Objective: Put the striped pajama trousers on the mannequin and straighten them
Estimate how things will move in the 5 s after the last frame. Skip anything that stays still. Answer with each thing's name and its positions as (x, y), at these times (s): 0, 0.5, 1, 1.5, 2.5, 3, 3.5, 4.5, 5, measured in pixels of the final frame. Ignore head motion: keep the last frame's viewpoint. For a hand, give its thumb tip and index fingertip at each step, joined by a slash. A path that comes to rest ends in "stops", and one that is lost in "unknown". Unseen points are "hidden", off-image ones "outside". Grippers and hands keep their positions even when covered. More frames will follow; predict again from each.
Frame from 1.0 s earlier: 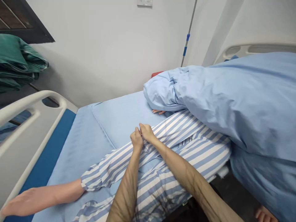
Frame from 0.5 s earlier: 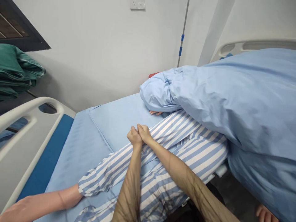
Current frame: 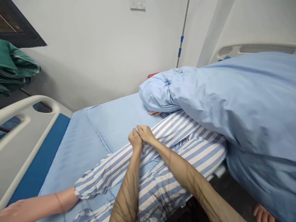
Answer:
blue and white striped pajama trousers: (155, 155) (155, 155) (155, 154) (156, 156) (154, 152) (156, 152) (156, 151) (158, 151) (161, 147)
left hand: (134, 128)/(138, 136) (137, 124)/(140, 131) (139, 124)/(141, 131) (140, 126)/(142, 133) (143, 124)/(145, 129) (147, 122)/(148, 128) (149, 121)/(151, 128) (151, 120)/(153, 127) (153, 117)/(154, 123)
right hand: (135, 125)/(139, 133) (141, 121)/(142, 129) (141, 121)/(143, 129) (141, 121)/(144, 128) (145, 118)/(147, 125) (149, 120)/(150, 127) (150, 117)/(152, 125) (151, 118)/(153, 124) (154, 116)/(155, 123)

